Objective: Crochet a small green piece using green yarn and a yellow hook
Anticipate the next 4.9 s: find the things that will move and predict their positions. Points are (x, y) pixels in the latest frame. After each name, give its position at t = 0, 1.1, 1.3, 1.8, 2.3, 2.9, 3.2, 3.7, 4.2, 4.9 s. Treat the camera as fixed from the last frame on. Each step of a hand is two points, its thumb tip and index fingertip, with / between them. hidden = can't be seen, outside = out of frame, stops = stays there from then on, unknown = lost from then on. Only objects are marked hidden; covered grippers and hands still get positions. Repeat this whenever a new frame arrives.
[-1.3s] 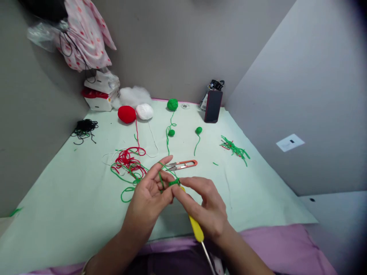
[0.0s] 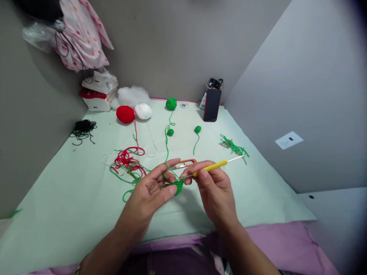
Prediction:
yellow-handled crochet hook: (212, 167) (216, 194) (214, 204) (213, 169) (216, 218) (216, 195) (231, 178) (215, 166) (206, 217) (227, 187)
small green crochet piece: (178, 186) (180, 185) (178, 188) (179, 188) (174, 184) (178, 181) (173, 181) (177, 186) (177, 187) (171, 182)
left hand: (179, 182)/(178, 161) (183, 179)/(179, 160) (180, 178)/(183, 164) (182, 185)/(183, 164) (182, 184)/(173, 159) (183, 181)/(178, 160) (175, 174)/(180, 164) (179, 180)/(180, 166) (179, 177)/(180, 162) (177, 174)/(180, 165)
right hand: (200, 170)/(190, 173) (187, 185)/(177, 179) (193, 189)/(183, 182) (201, 170)/(191, 174) (190, 195)/(176, 190) (188, 186)/(178, 180) (207, 176)/(197, 175) (203, 167)/(193, 172) (189, 190)/(176, 186) (201, 181)/(190, 177)

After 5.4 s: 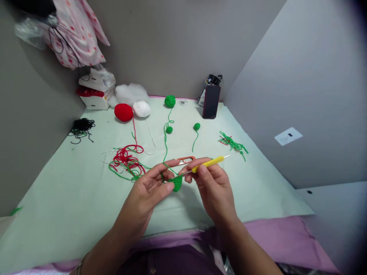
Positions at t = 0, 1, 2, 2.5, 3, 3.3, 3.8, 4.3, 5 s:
yellow-handled crochet hook: (209, 163) (191, 216) (210, 176) (215, 174) (219, 195) (212, 184) (219, 174) (216, 162) (198, 218)
right hand: (199, 163)/(188, 170) (181, 189)/(167, 188) (191, 175)/(182, 174) (198, 175)/(185, 175) (193, 184)/(181, 179) (188, 179)/(177, 176) (200, 174)/(190, 175) (206, 164)/(194, 169) (183, 189)/(170, 187)

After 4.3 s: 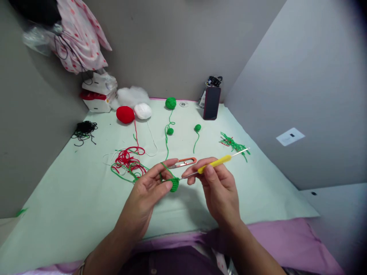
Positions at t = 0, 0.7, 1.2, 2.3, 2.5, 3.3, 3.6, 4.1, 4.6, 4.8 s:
yellow-handled crochet hook: (216, 163) (198, 219) (203, 203) (202, 168) (204, 181) (219, 182) (213, 163) (212, 236) (220, 221) (242, 189)
small green crochet piece: (174, 184) (174, 179) (176, 184) (163, 192) (166, 186) (181, 192) (174, 181) (186, 186) (188, 189) (180, 186)
left hand: (176, 178)/(176, 162) (177, 175)/(178, 160) (179, 176)/(174, 159) (169, 188)/(178, 167) (179, 185)/(175, 163) (186, 190)/(181, 161) (180, 178)/(177, 155) (195, 187)/(183, 157) (195, 184)/(187, 159) (186, 178)/(189, 166)
right hand: (205, 165)/(194, 171) (184, 190)/(170, 188) (182, 186)/(171, 179) (195, 167)/(187, 173) (183, 179)/(174, 179) (200, 181)/(191, 182) (205, 161)/(194, 170) (194, 200)/(181, 198) (194, 190)/(185, 186) (213, 182)/(201, 180)

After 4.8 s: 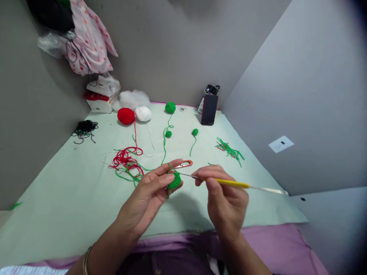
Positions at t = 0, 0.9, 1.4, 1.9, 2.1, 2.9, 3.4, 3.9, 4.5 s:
yellow-handled crochet hook: (228, 183) (212, 178) (213, 173) (212, 171) (213, 170) (217, 171) (212, 209) (197, 214) (213, 172)
small green crochet piece: (174, 181) (178, 183) (176, 183) (171, 184) (172, 185) (176, 184) (178, 187) (175, 180) (180, 186)
left hand: (180, 173)/(183, 163) (184, 180)/(180, 161) (182, 176)/(180, 157) (176, 177)/(182, 163) (177, 178)/(182, 162) (182, 184)/(179, 162) (180, 179)/(180, 162) (185, 176)/(183, 160) (181, 181)/(183, 165)
right hand: (204, 177)/(193, 175) (192, 173)/(185, 173) (198, 171)/(190, 173) (200, 169)/(193, 173) (204, 168)/(195, 175) (206, 170)/(194, 176) (188, 189)/(182, 183) (185, 189)/(175, 182) (203, 170)/(193, 173)

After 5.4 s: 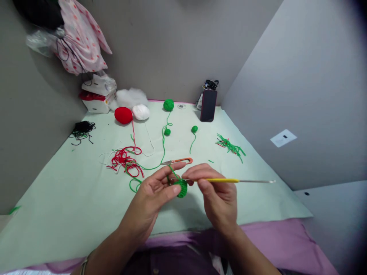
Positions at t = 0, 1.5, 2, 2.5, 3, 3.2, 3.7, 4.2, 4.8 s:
yellow-handled crochet hook: (220, 180) (215, 209) (200, 215) (217, 175) (218, 173) (219, 207) (217, 190) (223, 181) (212, 176)
right hand: (199, 178)/(188, 180) (192, 190)/(181, 185) (184, 189)/(173, 185) (197, 174)/(190, 175) (204, 173)/(193, 178) (189, 189)/(177, 188) (195, 182)/(184, 183) (203, 179)/(193, 180) (194, 174)/(185, 177)

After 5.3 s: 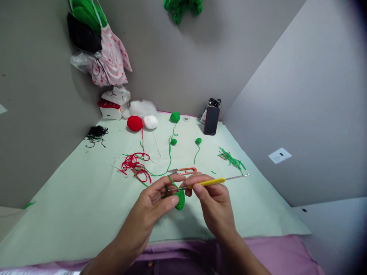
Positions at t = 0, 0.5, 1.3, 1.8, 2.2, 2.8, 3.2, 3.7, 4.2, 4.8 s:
yellow-handled crochet hook: (210, 183) (209, 181) (203, 181) (200, 183) (204, 183) (207, 175) (213, 176) (220, 180) (207, 211) (218, 196)
small green crochet piece: (180, 199) (183, 197) (177, 197) (174, 202) (180, 198) (176, 195) (179, 192) (182, 191) (180, 192) (177, 187)
left hand: (182, 193)/(184, 179) (184, 191)/(185, 179) (178, 192)/(179, 177) (175, 190)/(177, 171) (183, 187)/(181, 175) (177, 188)/(177, 175) (186, 191)/(181, 172) (186, 187)/(184, 172) (185, 183)/(181, 168) (182, 178)/(183, 171)
right hand: (193, 183)/(184, 187) (192, 181)/(185, 185) (187, 182)/(180, 185) (186, 184)/(177, 187) (190, 183)/(183, 186) (200, 174)/(192, 182) (205, 176)/(196, 181) (207, 180)/(198, 184) (189, 193)/(182, 187) (196, 188)/(191, 180)

